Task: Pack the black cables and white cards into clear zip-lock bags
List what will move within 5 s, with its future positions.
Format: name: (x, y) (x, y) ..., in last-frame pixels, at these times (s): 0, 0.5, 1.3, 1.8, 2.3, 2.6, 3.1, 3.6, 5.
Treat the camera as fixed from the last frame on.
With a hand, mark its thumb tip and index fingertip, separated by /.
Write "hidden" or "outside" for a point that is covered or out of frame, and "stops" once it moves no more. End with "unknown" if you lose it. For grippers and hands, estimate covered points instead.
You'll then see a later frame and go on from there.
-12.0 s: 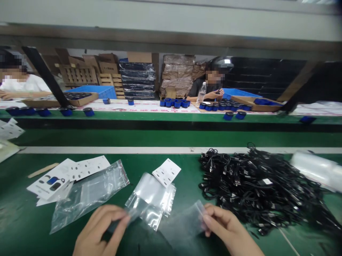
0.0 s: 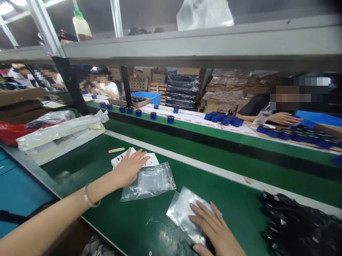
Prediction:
bunch of white printed cards: (148, 159) (130, 144) (132, 160) (132, 157) (131, 154) (125, 148) (122, 147) (172, 207) (206, 192)
left hand: (135, 170)/(149, 161) (120, 148)/(124, 145) (132, 166)/(130, 150) (131, 161)/(130, 152) (131, 157)/(129, 151) (127, 149)/(124, 145) (122, 142)/(124, 142) (180, 205)/(196, 199) (197, 187)/(202, 178)
right hand: (194, 245)/(187, 219) (193, 236)/(188, 218) (188, 224)/(183, 210) (189, 223)/(184, 209) (192, 222)/(184, 209) (192, 222)/(184, 209) (191, 224)/(185, 208) (186, 211)/(182, 177) (222, 201)/(218, 186)

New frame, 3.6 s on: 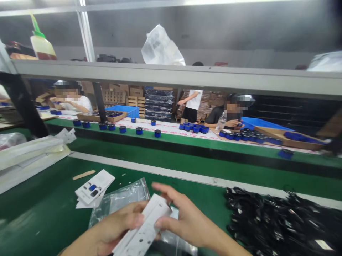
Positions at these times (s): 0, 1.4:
bunch of white printed cards: (144, 228) (184, 201)
left hand: (143, 222)/(165, 212) (172, 199)/(177, 188)
right hand: (155, 227)/(151, 193) (194, 208)/(190, 194)

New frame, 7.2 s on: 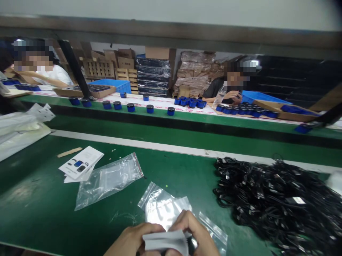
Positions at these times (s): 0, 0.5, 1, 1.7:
bunch of white printed cards: (166, 242) (166, 240) (168, 225) (176, 191)
right hand: (167, 251)/(175, 238) (169, 253)/(165, 231) (166, 234)/(167, 228) (180, 197)/(176, 202)

